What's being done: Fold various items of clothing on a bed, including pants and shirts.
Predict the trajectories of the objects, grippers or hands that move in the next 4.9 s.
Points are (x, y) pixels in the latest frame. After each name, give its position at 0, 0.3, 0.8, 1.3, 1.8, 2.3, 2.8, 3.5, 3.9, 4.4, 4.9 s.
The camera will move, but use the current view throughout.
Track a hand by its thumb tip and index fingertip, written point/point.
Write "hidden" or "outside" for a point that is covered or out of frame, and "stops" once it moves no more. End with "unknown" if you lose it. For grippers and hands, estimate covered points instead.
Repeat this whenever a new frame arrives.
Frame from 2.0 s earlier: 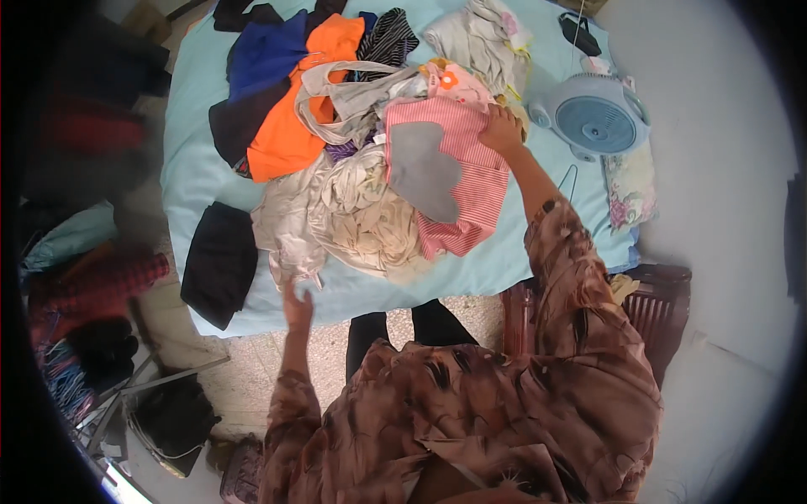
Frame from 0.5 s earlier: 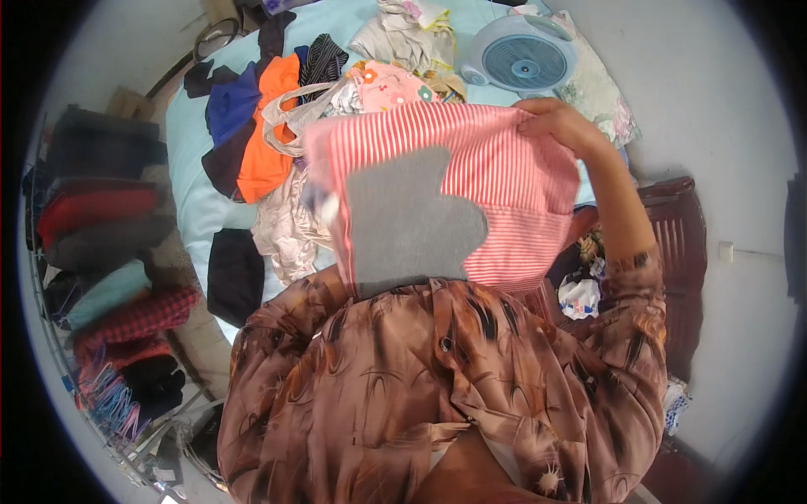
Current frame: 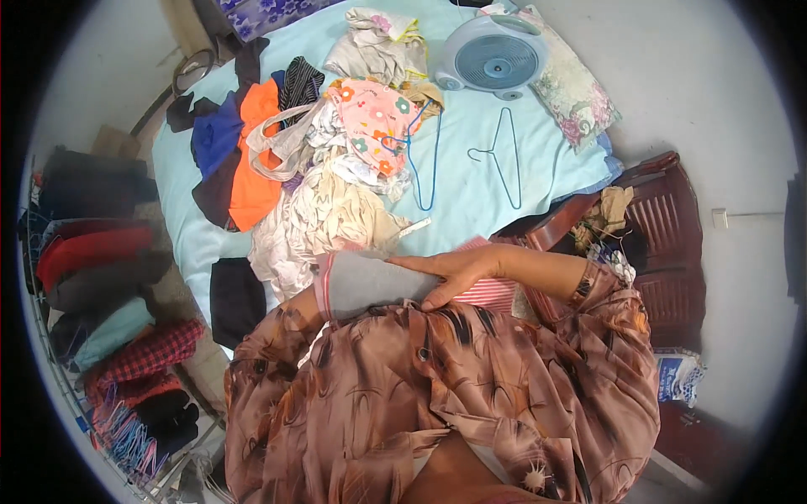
red-and-white striped garment with grey panel: (403, 283) (415, 268) (422, 148) (404, 118) (392, 199) (542, 151) (532, 141) stops
blue wire hanger: (421, 155) (421, 155) (421, 155) (421, 155) (421, 155) (421, 155) (421, 155) (392, 182) (460, 151) (487, 144) (487, 154)
left hand: (405, 293)/(419, 283) (333, 207)/(344, 203) (292, 200)/(300, 190) (328, 151)/(328, 134) (379, 184)/(400, 176) (345, 233)/(352, 233) (351, 279)/(352, 277) (339, 306)/(340, 303) (330, 284)/(330, 282) (336, 284)/(337, 282) (343, 252)/(343, 248)
right hand: (430, 310)/(391, 262) (443, 281)/(424, 269) (483, 114)/(464, 104) (489, 78)/(462, 66) (447, 193)/(428, 184) (568, 155)/(559, 149) (461, 176)/(455, 176) (389, 176)/(388, 179) (466, 167)/(465, 168) (454, 169)/(453, 165) (384, 129)/(386, 133)

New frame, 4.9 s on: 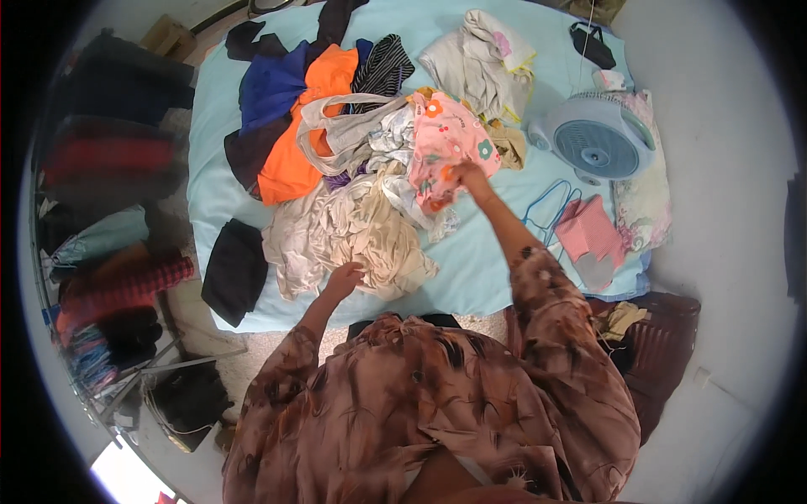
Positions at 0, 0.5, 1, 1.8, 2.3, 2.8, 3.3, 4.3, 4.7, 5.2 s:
pink floral pajama pants: (448, 149) (490, 174) (406, 288) (399, 301) (349, 213) (338, 493) (383, 445) (434, 327) (405, 397) (362, 304)
left hand: (358, 275)/(359, 268) (418, 226)/(429, 206) (421, 200)/(429, 147) (217, 270)/(212, 201) unknown
right hand: (450, 170)/(450, 174) (614, 51)/(584, 23) (587, 143)/(572, 104) (704, 70)/(661, 22) unknown

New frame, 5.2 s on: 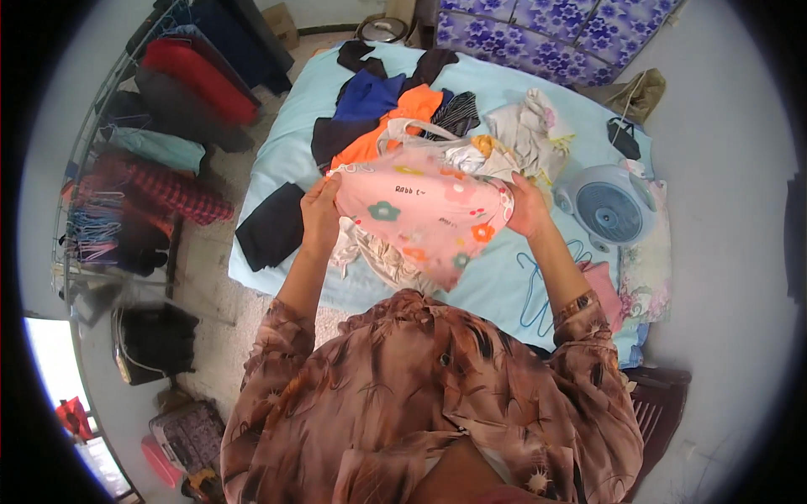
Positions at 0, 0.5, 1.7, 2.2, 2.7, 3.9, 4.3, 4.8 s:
pink floral pajama pants: (426, 212) (408, 184) (379, 367) (426, 276) (410, 241) (458, 192) (416, 202) (282, 219)
left hand: (336, 176)/(348, 176) (314, 168)/(326, 160) (413, 335)/(451, 322) (453, 278)/(463, 267) (373, 217)/(384, 215) (429, 173)/(434, 167) (383, 196)/(395, 189) (285, 219)/(288, 208)
right hand: (514, 171)/(491, 169) (490, 161)/(470, 154) (557, 375)/(550, 371) (485, 208)/(486, 183) (447, 241)/(429, 211) (460, 175)/(430, 170) (420, 183)/(398, 189) (398, 213)/(395, 217)

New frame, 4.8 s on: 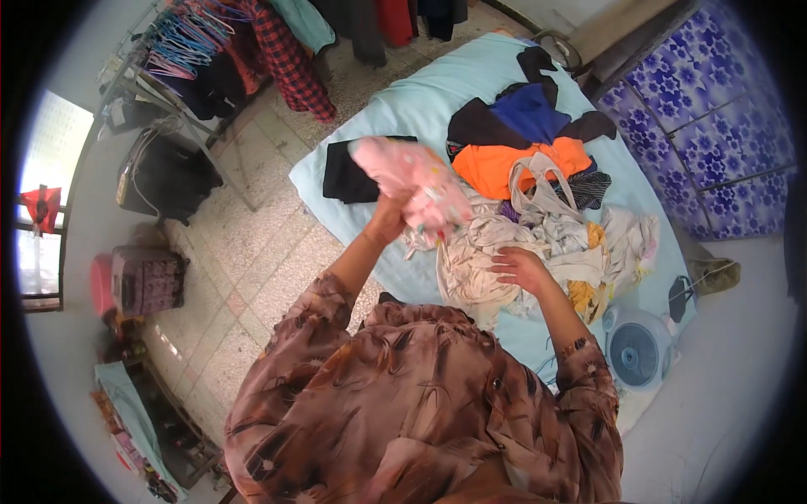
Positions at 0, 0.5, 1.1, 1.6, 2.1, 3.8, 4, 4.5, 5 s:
pink floral pajama pants: (410, 186) (359, 162) (376, 167) stops
white pants with pale grey print: (560, 241) (560, 241) (560, 241) (560, 241) (560, 241) (518, 310) (517, 307) (619, 326) (645, 318)
crumpled beige garment: (477, 267) (477, 267) (477, 267) (499, 278) (492, 294) hidden hidden (554, 333) (554, 333)
left hand: (413, 188)/(418, 177) (374, 191)/(377, 193) (424, 267)/(424, 262) (480, 254)/(480, 248) (491, 253)/(503, 246) (498, 316)/(516, 310) (485, 295)/(498, 285) (597, 313)/(601, 301) (654, 293)/(652, 282)
right hand: (509, 253)/(500, 251) (508, 268)/(501, 265) (505, 297)/(503, 295) (558, 267)/(552, 264) (536, 367)/(538, 367) (524, 311)/(535, 298) (555, 323)/(559, 318) (666, 348)/(674, 335) (703, 342)/(714, 327)

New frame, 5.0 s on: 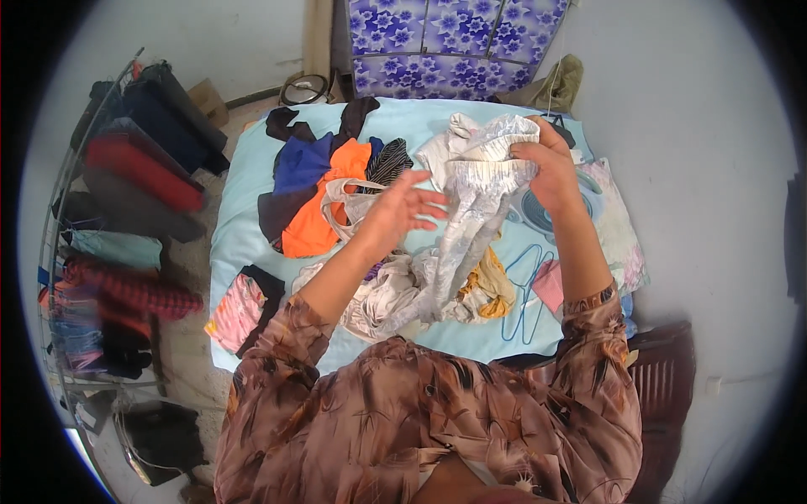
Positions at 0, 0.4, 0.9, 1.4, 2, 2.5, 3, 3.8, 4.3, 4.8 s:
white pants with pale grey print: (479, 195) (467, 220) (461, 225) (449, 275) (428, 144) (404, 142) (437, 228) (444, 232) (426, 241) (408, 197)
left hand: (422, 185)/(430, 176) (431, 227)/(436, 208) (410, 245)/(412, 230) (390, 261)/(404, 257) outside unknown
right hand: (522, 148)/(515, 127) (525, 156)/(511, 133) (510, 163)/(505, 156) (505, 242)/(492, 229) (519, 77)/(519, 66) (438, 236)/(417, 187) (503, 245)/(439, 179) (520, 226)/(475, 185) (516, 216)/(499, 194) (541, 142)/(538, 105)

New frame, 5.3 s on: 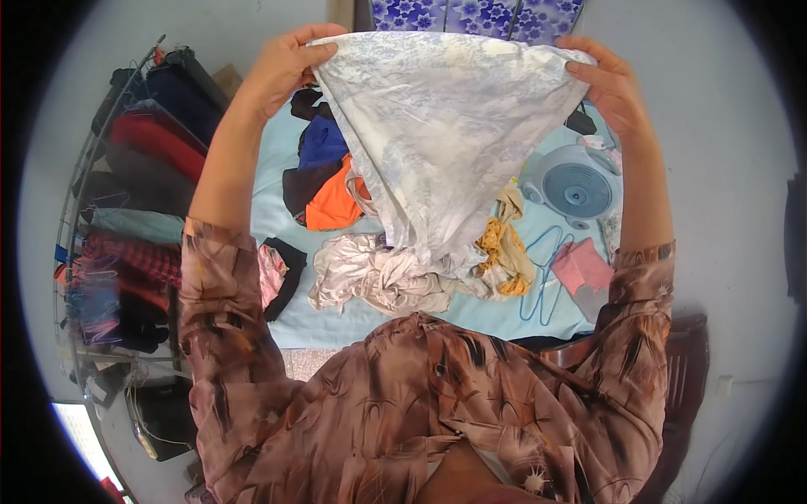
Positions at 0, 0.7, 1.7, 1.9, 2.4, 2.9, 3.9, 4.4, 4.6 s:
white pants with pale grey print: (441, 132) (473, 128) (465, 202) (459, 234) (470, 199) (461, 215) (425, 232) (415, 257) (405, 261)
left hand: (339, 45)/(350, 37) (402, 51)/(400, 45) (395, 230)/(402, 222) (397, 271)/(405, 265) (436, 177)/(434, 160) (450, 247)/(457, 229) (427, 216)/(445, 214) (405, 241)/(427, 238) (406, 240)/(430, 237)
right hand: (579, 69)/(566, 42) (566, 78)/(569, 73) (544, 246)/(540, 237) (526, 278)/(520, 270) (517, 190)/(519, 174) (467, 249)/(465, 228) (448, 265)/(437, 246) (474, 215)/(464, 200) (455, 223)/(438, 219)

